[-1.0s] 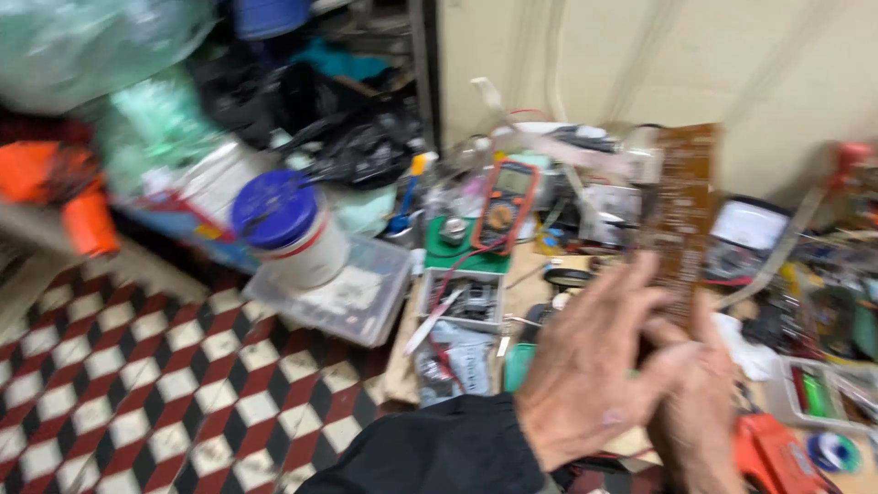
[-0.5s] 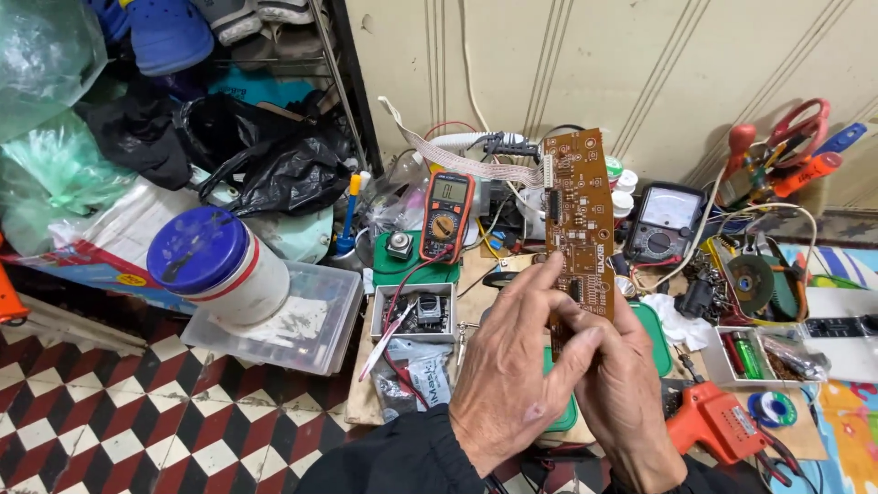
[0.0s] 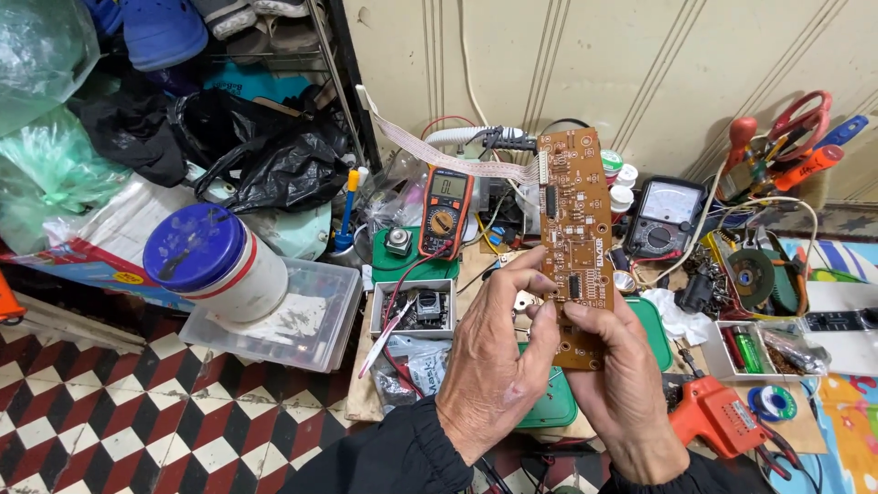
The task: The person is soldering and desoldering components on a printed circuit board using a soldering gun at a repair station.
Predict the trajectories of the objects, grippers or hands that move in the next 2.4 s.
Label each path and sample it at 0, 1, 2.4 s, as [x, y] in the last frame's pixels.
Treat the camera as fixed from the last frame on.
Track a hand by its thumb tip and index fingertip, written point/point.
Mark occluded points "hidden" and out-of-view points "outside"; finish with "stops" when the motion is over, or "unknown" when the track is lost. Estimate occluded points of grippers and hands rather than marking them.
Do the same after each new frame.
brown printed circuit board with ribbon cable: [575, 247] [566, 259] [543, 251]
left hand: [546, 312]/[545, 288] [532, 286]/[538, 257] [536, 272]/[532, 271]
right hand: [572, 310]/[563, 267] [570, 311]/[563, 264] [545, 319]/[539, 277]

